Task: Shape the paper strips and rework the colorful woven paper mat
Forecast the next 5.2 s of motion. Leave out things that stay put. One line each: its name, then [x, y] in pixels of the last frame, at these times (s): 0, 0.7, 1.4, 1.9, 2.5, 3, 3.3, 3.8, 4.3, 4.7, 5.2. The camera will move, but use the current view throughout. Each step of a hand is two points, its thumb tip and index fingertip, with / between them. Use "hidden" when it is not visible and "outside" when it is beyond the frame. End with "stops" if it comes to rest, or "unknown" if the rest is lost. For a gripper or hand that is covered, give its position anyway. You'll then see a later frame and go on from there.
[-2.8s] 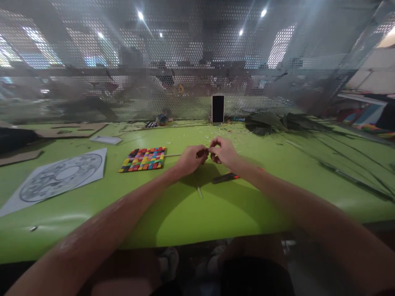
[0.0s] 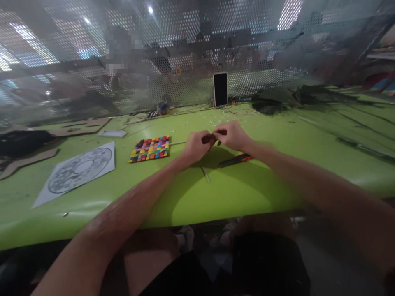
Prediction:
left hand: [214, 141]/[210, 147] [210, 143]/[208, 147] [212, 141]/[210, 146] [210, 141]/[209, 144] [211, 143]/[210, 146] [210, 142]/[208, 145] [209, 135]/[208, 141] [214, 139]/[209, 145] [210, 136]/[205, 141] [209, 137]/[207, 138] [213, 139]/[212, 141]
right hand: [214, 137]/[214, 142] [213, 138]/[213, 144] [216, 140]/[213, 143] [218, 137]/[213, 139] [217, 135]/[216, 139] [217, 139]/[216, 140] [215, 138]/[215, 142] [217, 137]/[224, 141] [229, 123]/[234, 128] [225, 153]/[216, 154] [213, 139]/[212, 138]

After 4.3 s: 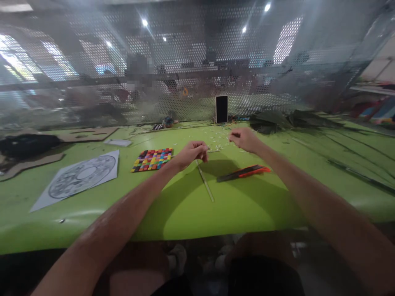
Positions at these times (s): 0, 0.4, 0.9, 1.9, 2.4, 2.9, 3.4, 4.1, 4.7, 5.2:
right hand: [227, 138]/[232, 144] [222, 167]/[214, 167] [212, 153]/[211, 151] [215, 146]/[219, 145] [211, 149]/[215, 148] [208, 151]/[215, 150] [208, 152]/[215, 150] [212, 149]/[217, 151] [206, 150]/[214, 155] [207, 150]/[215, 152]

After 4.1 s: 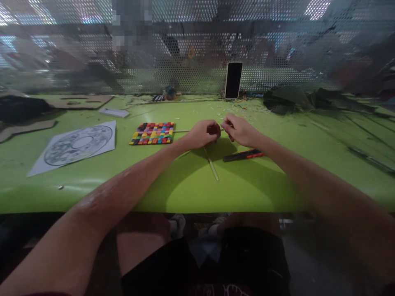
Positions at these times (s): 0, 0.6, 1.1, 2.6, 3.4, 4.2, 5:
left hand: [217, 136]/[219, 134] [221, 134]/[219, 132] [217, 134]/[219, 133] [219, 129]/[220, 131] [214, 129]/[216, 131] [218, 128]/[217, 128] [223, 129]/[220, 130]

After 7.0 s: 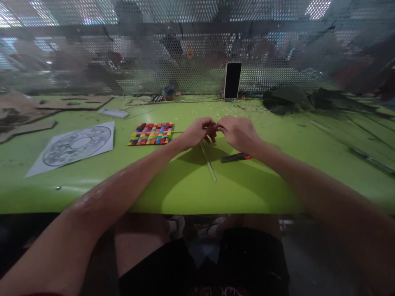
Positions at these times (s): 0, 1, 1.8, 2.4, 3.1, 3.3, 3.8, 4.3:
left hand: [221, 126]/[216, 131] [214, 134]/[211, 137] [213, 133]/[214, 135] [216, 128]/[215, 134] [216, 127]/[215, 132] [216, 128]/[216, 133] [212, 135]/[214, 140] [213, 137]/[218, 138]
right hand: [219, 128]/[219, 131] [213, 134]/[219, 138] [220, 134]/[221, 135] [220, 130]/[219, 130] [216, 128]/[218, 129] [216, 131]/[220, 132] [219, 134]/[220, 139] [223, 130]/[222, 134]

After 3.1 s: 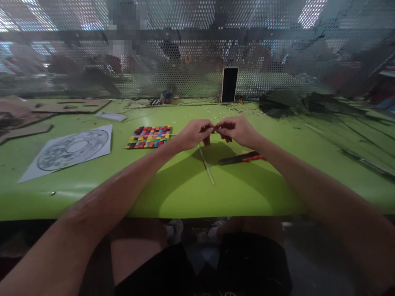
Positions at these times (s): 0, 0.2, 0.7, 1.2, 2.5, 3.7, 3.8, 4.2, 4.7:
left hand: [214, 131]/[213, 135] [214, 131]/[214, 136] [210, 138]/[212, 143] [211, 140]/[216, 141] [211, 139]/[210, 142] [214, 137]/[212, 140] stops
right hand: [213, 131]/[216, 132] [214, 134]/[218, 135] [217, 137]/[218, 142] [221, 133]/[220, 137] [220, 138]/[219, 144] [217, 137]/[219, 142] [217, 138]/[218, 141] [216, 135]/[218, 137] [211, 133]/[221, 140]

